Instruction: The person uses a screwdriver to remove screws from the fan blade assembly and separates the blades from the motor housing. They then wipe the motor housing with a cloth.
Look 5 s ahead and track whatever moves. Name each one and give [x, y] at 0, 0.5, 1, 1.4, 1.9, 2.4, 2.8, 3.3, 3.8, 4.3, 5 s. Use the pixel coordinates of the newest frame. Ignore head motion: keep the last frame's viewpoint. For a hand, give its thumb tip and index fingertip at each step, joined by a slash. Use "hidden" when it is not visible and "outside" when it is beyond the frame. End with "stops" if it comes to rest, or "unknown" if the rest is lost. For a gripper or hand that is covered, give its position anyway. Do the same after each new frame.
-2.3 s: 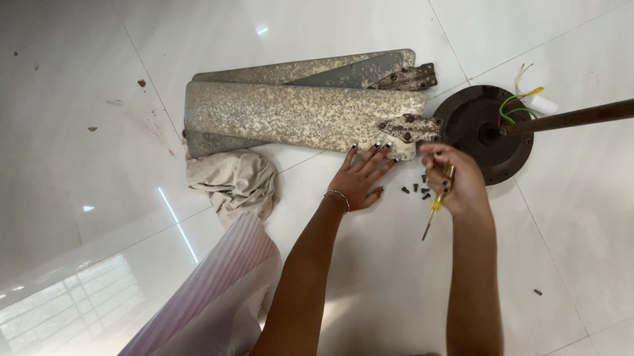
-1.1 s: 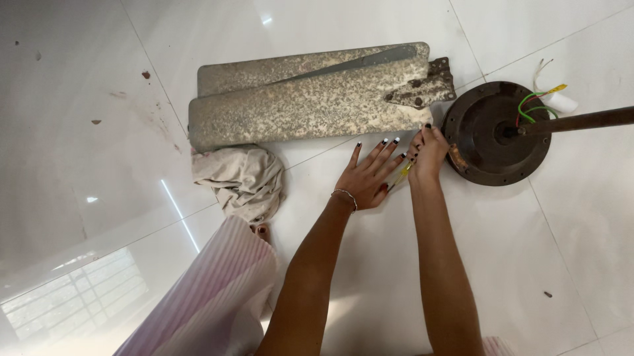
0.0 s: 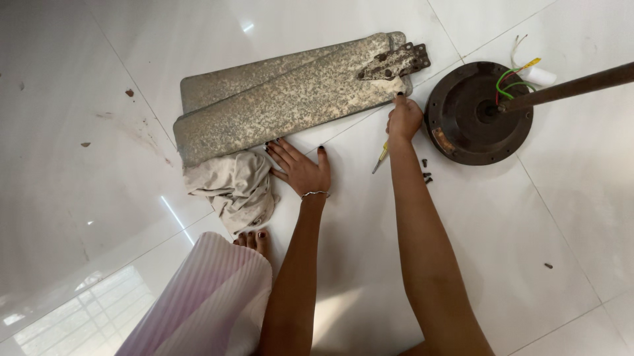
stack of speckled fan blades: [295, 99] [297, 90] [294, 89] [298, 75] [323, 49] [341, 49] [329, 59] stops
yellow screwdriver: [384, 150] [389, 161] [394, 168] [394, 171] [403, 179] [401, 194] [433, 215] [399, 208] stops
bunch of small black screws: [426, 173] [426, 173] [426, 173] [426, 173] [426, 173] [426, 173] [426, 173] [426, 173] [426, 186] [433, 189] [426, 184]
left hand: [320, 148]/[276, 140] [303, 139]/[262, 138] [312, 129]/[269, 118] [326, 120]/[290, 98] [354, 87]/[307, 70] [376, 94]/[359, 67] [448, 222]/[443, 189] [409, 213]/[398, 224] [416, 210]/[401, 229] stops
right hand: [399, 94]/[395, 104] [392, 112]/[391, 120] [386, 119]/[386, 128] [389, 120]/[388, 128] [395, 125]/[394, 133] [425, 158]/[421, 158] [459, 187]/[454, 189] [457, 213]/[455, 199] [437, 208]/[444, 199] [460, 213]/[458, 203] [440, 193]/[442, 191]

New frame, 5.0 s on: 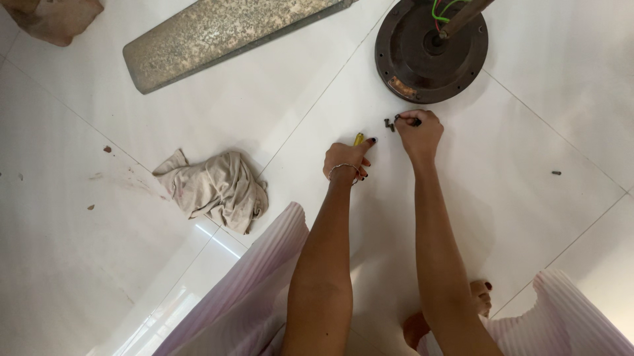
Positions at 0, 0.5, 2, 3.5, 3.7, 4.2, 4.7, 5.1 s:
yellow screwdriver: [359, 142] [358, 141] [359, 135] [317, 63] stops
bunch of small black screws: [396, 124] [396, 126] hidden [312, 64] stops
off-white cloth: [215, 188] [215, 188] [215, 188] [215, 188] [215, 188] [265, 149] [498, 135] [507, 145]
left hand: [375, 141]/[367, 166] [375, 139]/[366, 167] [372, 138]/[352, 153] [277, 112]/[259, 83] [270, 141]/[232, 126] [273, 178]/[279, 159] [448, 165]/[468, 97] [477, 117]/[494, 99]
right hand: [401, 121]/[403, 119] [398, 128]/[401, 121] [299, 90]/[290, 83] [359, 128]/[358, 123] [360, 128]/[358, 123] [319, 168]/[316, 127] [540, 158]/[562, 99] [595, 176]/[586, 170]

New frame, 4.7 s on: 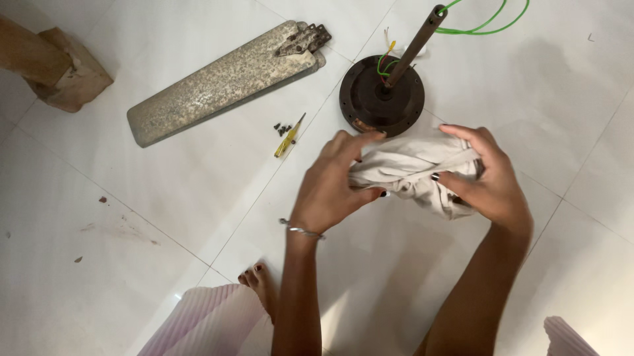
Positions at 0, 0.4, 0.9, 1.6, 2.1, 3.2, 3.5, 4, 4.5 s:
off-white cloth: [421, 170] [443, 181] [419, 147] [455, 132] [481, 149] [475, 140] [470, 144] [443, 129] [434, 137]
dark fan motor housing with rod: [381, 95] [381, 95] [381, 95] [381, 95] [381, 95] [386, 97] [385, 97] [386, 85] [390, 84]
left hand: [377, 185]/[377, 137] [407, 160]/[416, 146] [402, 129]/[397, 120] [415, 100]/[420, 105] [433, 129]/[436, 123] [446, 48]/[425, 61] [442, 46]/[427, 57] [439, 34]/[432, 49] [430, 32]/[427, 45]
right hand: [446, 180]/[446, 138] [497, 194]/[491, 191] [449, 143]/[443, 139] [505, 140]/[515, 121] [526, 145]/[531, 152] [395, 80]/[394, 58] [399, 93]/[404, 81] [359, 134]/[361, 112] [353, 63]/[367, 46]

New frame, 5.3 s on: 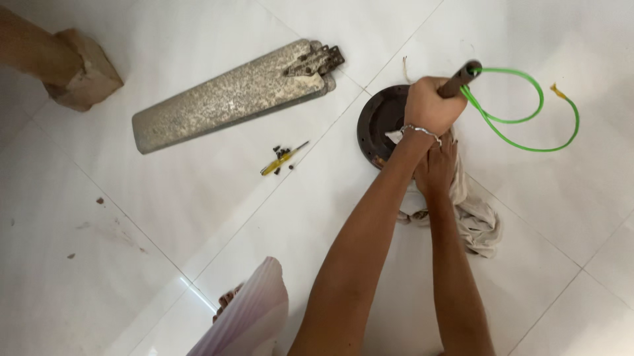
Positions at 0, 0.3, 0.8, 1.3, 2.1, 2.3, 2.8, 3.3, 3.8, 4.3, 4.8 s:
off-white cloth: [464, 206] [462, 204] [467, 203] [448, 200] [449, 200] [452, 199] [459, 199] [464, 186] [462, 178] [446, 187] [436, 181]
dark fan motor housing with rod: [401, 129] [396, 138] [400, 139] [396, 134] [393, 136] [392, 138] [393, 138] [396, 134] [391, 138] [388, 140] [392, 135]
left hand: [455, 94]/[447, 108] [453, 110]/[439, 122] [452, 97]/[437, 115] [439, 98]/[434, 106] [442, 98]/[435, 109] [442, 103]/[434, 112] [341, 165]/[330, 142] [353, 163]/[346, 140] [354, 167]/[349, 143] stops
right hand: [414, 148]/[421, 132] [406, 125]/[413, 112] [408, 149]/[415, 133] [341, 133]/[354, 104] [371, 189]/[367, 166] [383, 186]/[387, 164] [409, 170]/[418, 147] [413, 162]/[419, 135] [409, 124]/[408, 114] [376, 198]/[388, 176] [360, 150]/[349, 135]

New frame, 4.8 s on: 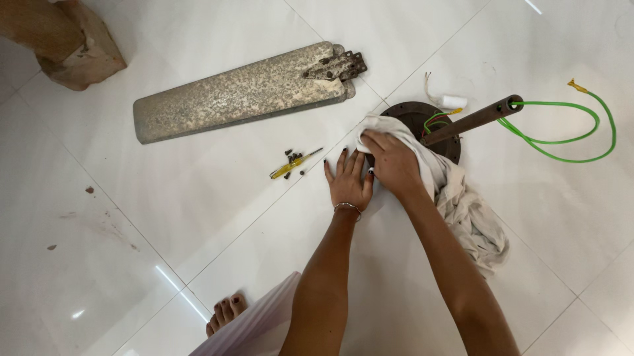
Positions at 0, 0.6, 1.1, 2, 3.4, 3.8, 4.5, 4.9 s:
off-white cloth: [451, 193] [453, 198] [483, 206] [476, 199] [457, 179] [462, 181] [459, 178] [453, 191]
left hand: [369, 174]/[360, 150] [372, 173]/[364, 148] [372, 173]/[364, 148] [374, 172]/[367, 147] [377, 172]/[370, 147] [373, 174]/[371, 148] [372, 176]/[369, 146] [380, 181]/[368, 158]
right hand: [376, 156]/[366, 139] [384, 161]/[385, 138] [450, 175]/[450, 159] [440, 209]/[428, 186] [397, 127]/[389, 108] [414, 114]/[428, 104] [414, 115]/[436, 113] [375, 150]/[379, 130]

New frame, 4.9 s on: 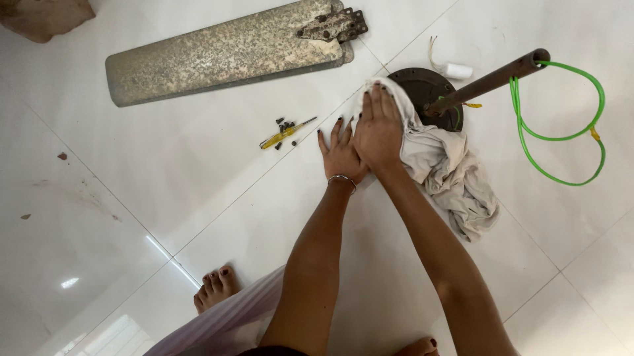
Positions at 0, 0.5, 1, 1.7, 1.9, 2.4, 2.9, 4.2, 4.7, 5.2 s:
off-white cloth: [443, 166] [451, 181] [465, 183] [463, 175] [470, 173] [464, 186] [461, 185] [446, 167] [442, 158] [438, 162]
left hand: [368, 154]/[357, 130] [368, 151]/[358, 119] [368, 152]/[358, 120] [367, 148]/[357, 116] [371, 151]/[361, 119] [370, 152]/[361, 121] [363, 147]/[359, 118] [361, 144]/[356, 118] [360, 144]/[354, 115] [364, 148]/[359, 118]
right hand: [364, 121]/[370, 99] [401, 179]/[402, 159] [435, 135]/[439, 111] [433, 126]/[429, 108] [441, 114]/[436, 105] [438, 126]/[446, 106] [439, 120]/[449, 102] [377, 118]/[377, 95] [370, 128]/[375, 100] [361, 105]/[388, 79]

